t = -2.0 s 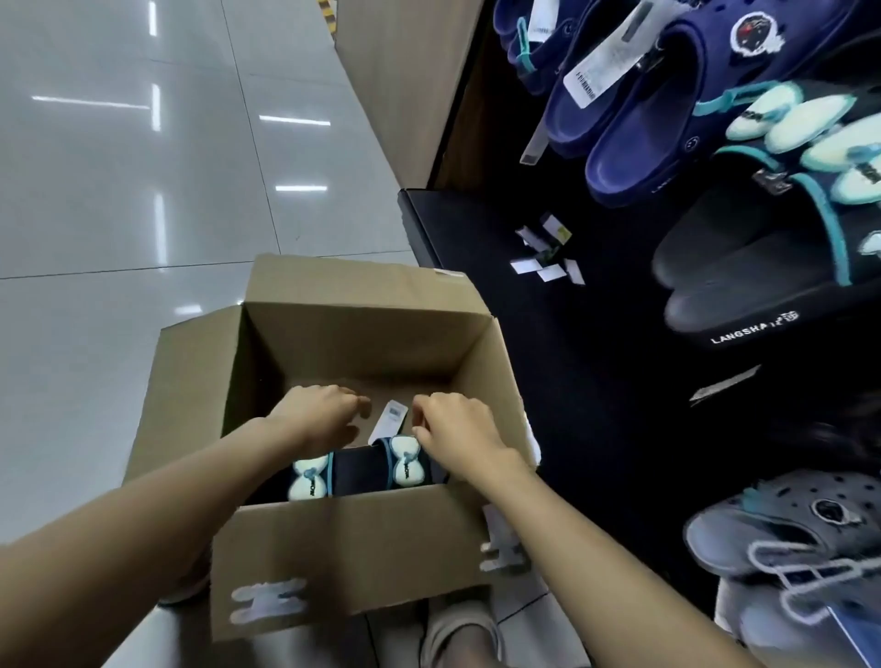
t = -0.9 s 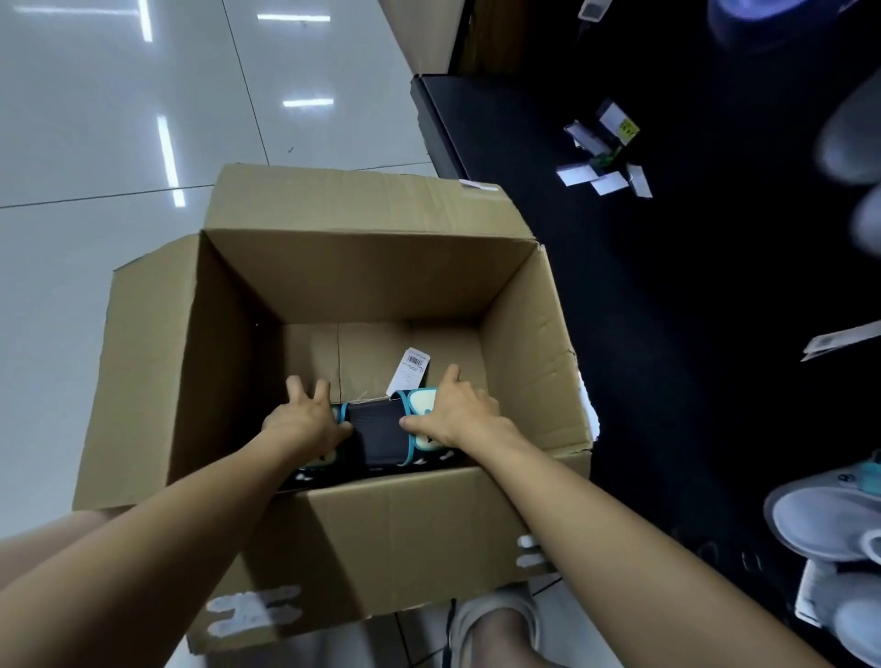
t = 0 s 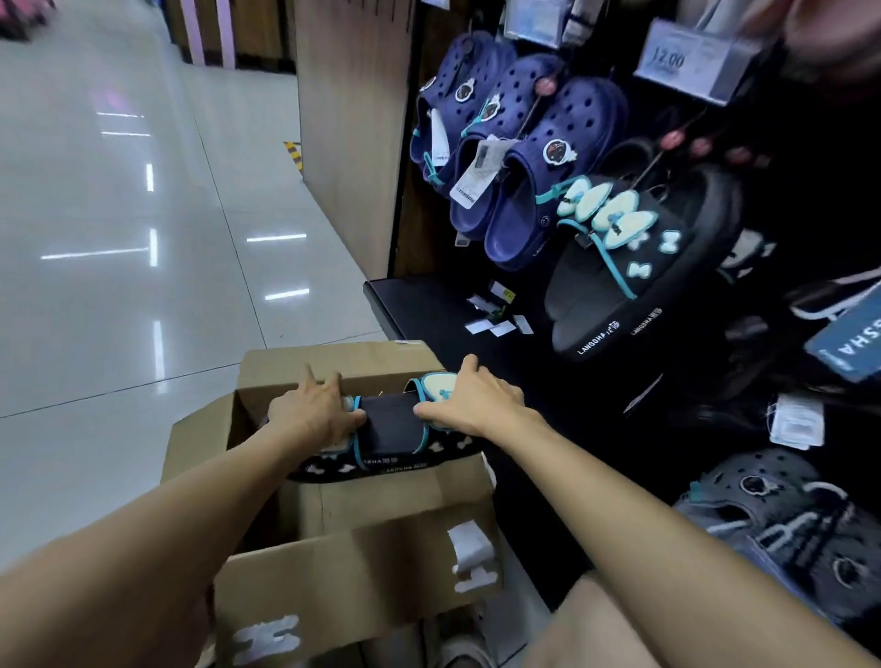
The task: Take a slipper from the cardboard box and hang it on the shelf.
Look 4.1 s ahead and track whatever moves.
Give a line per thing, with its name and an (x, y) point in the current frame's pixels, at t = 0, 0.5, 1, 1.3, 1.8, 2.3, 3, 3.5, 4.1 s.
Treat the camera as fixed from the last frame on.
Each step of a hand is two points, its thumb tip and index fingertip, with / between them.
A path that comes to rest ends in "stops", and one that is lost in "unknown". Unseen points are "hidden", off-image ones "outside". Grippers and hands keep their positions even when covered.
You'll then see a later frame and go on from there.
pair of black slippers with bows: (388, 430) (401, 442) (396, 402) (373, 400) (357, 426) (381, 450) (409, 456) (413, 453) (414, 441)
left hand: (368, 409)/(333, 379) (389, 397)/(368, 354) (376, 368)/(370, 345) (348, 356)/(333, 340) (316, 404)/(332, 374) (363, 446)/(396, 386) (397, 458)/(414, 388) (439, 419)/(419, 402) (440, 401)/(414, 394)
right hand: (414, 405)/(470, 354) (434, 426)/(499, 419) (441, 403)/(496, 388) (425, 395)/(482, 384) (441, 427)/(480, 374) (436, 460)/(435, 383) (456, 471)/(435, 397) (458, 467)/(433, 391) (439, 428)/(439, 369)

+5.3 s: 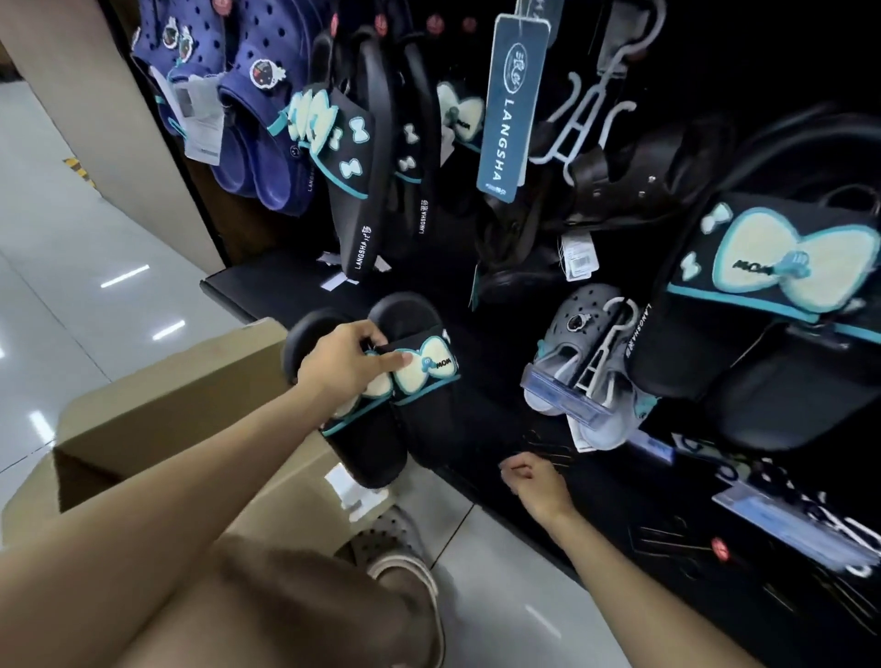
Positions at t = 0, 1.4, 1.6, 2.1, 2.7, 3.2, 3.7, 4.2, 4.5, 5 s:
pair of black slippers with bows: (381, 386) (506, 473) (502, 472) (496, 462) (485, 449) (403, 380) (268, 337) (151, 393) (129, 397) (187, 383)
black plastic hanger with red label: hidden (611, 545) (611, 545) (611, 545) (586, 542) (490, 472) (355, 356) (184, 355) (160, 375) (214, 361)
left hand: (413, 355)/(381, 353) (528, 440)/(501, 436) (525, 440)/(499, 436) (519, 432)/(493, 431) (507, 419)/(483, 415) (419, 347)/(396, 348) (281, 291)/(259, 298) (135, 327)/(126, 343) (99, 324)/(103, 350) (153, 332)/(160, 342)
right hand: (501, 474)/(497, 474) (614, 583)/(620, 557) (601, 570)/(631, 543) (589, 559)/(624, 537) (581, 557)/(589, 552) (484, 489)/(485, 476) (353, 375)/(349, 369) (201, 367)/(205, 366) (197, 378)/(200, 385) (242, 370)/(240, 378)

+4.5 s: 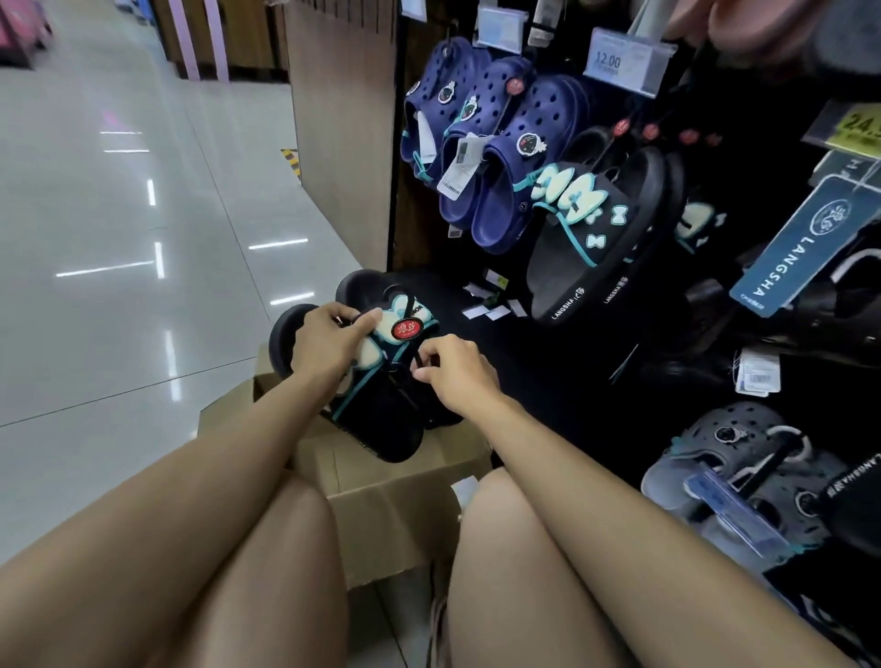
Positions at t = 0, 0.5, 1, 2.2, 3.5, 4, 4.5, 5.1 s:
pair of black slippers with bows: (374, 365) (414, 369) (421, 371) (430, 364) (421, 400) (436, 397) (447, 375) (444, 385)
black plastic hanger with red label: (402, 357) (444, 360) (449, 364) (457, 357) (429, 389) (441, 390) (449, 366) (440, 382)
left hand: (382, 305)/(366, 323) (408, 322)/(407, 330) (413, 324)/(416, 329) (428, 324)/(426, 324) (447, 361)/(421, 357) (458, 367)/(445, 364) (451, 340)/(440, 342) (449, 361)/(428, 357)
right hand: (420, 368)/(421, 374) (454, 373)/(456, 380) (446, 377)/(453, 376) (454, 348)/(467, 341) (452, 369)/(448, 342) (461, 388)/(475, 365) (476, 363)/(490, 349) (481, 341)/(497, 335)

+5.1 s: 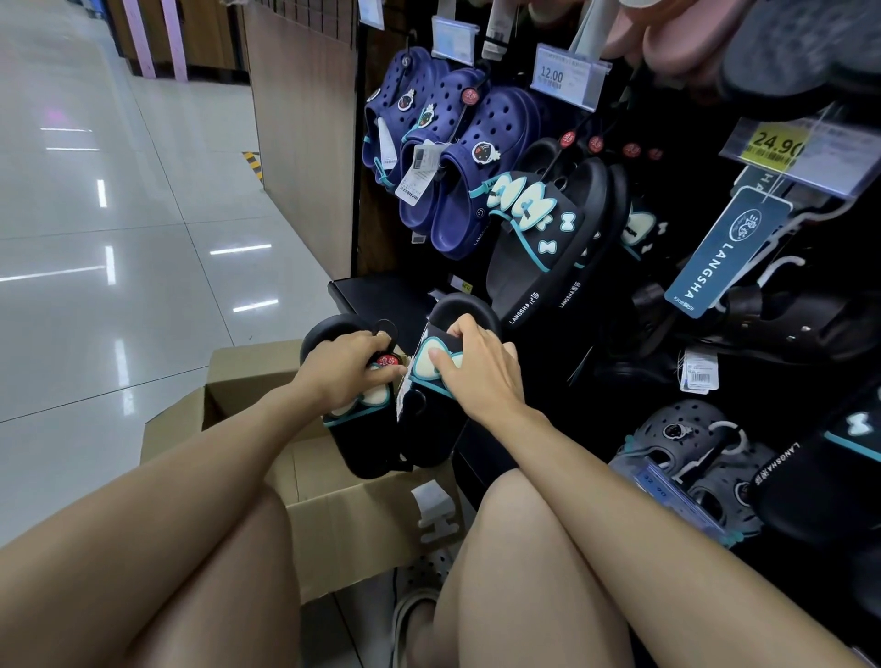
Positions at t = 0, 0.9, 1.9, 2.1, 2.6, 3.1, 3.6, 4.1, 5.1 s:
pair of black slippers with bows: (399, 388) (397, 393) (399, 414) (409, 421) (430, 415) (430, 409) (442, 412) (466, 388) (734, 438)
black plastic hanger with red label: (395, 386) (396, 371) (409, 387) (416, 391) (434, 384) (437, 376) (450, 373) (482, 347) (829, 357)
left hand: (404, 364)/(384, 361) (409, 339)/(382, 348) (428, 368)/(405, 367) (436, 375)/(416, 370) (433, 373)/(426, 351) (423, 365)/(426, 361) (434, 372)/(445, 360) (461, 330)/(465, 328) (735, 317)/(741, 321)
right hand: (435, 344)/(451, 338) (419, 371)/(424, 358) (423, 348)/(426, 350) (426, 345)/(432, 355) (443, 332)/(452, 344) (449, 324)/(456, 335) (463, 324)/(472, 338) (502, 291)/(509, 309) outside

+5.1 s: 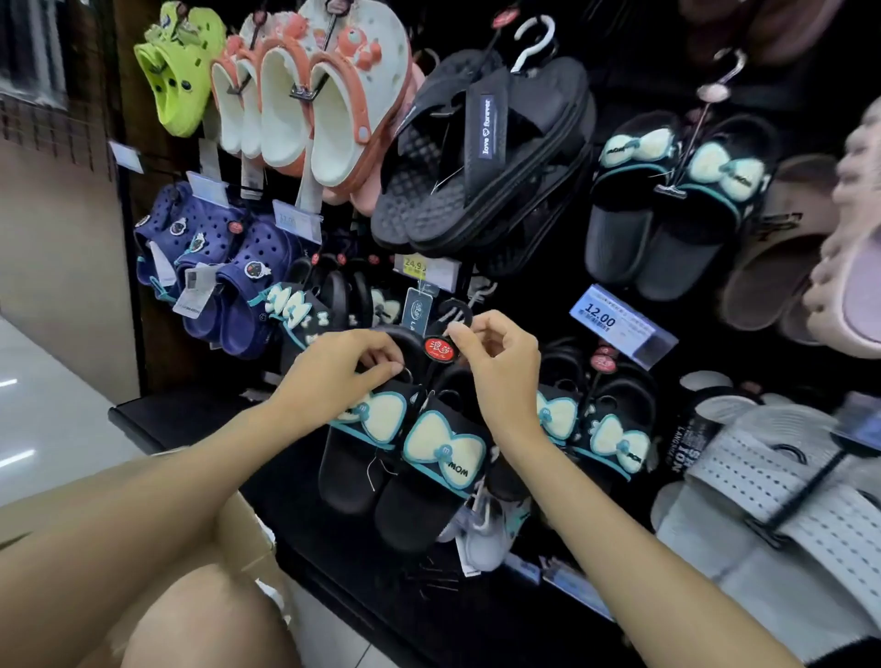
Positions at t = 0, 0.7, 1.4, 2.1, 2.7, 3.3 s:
pair of black slippers with bows: (406, 441) (538, 503) (526, 471) (529, 461) (539, 447) (539, 461)
black plastic hanger with red label: (429, 381) (565, 441) (562, 420) (575, 409) (588, 389) (582, 401)
left hand: (398, 368)/(400, 370) (523, 420)/(522, 427) (511, 410)/(522, 387) (522, 394)/(529, 382) (532, 380)/(535, 364) (525, 399)/(527, 382)
right hand: (453, 322)/(464, 349) (596, 385)/(595, 403) (592, 371)/(590, 384) (612, 369)/(602, 377) (624, 351)/(621, 344) (614, 355)/(610, 370)

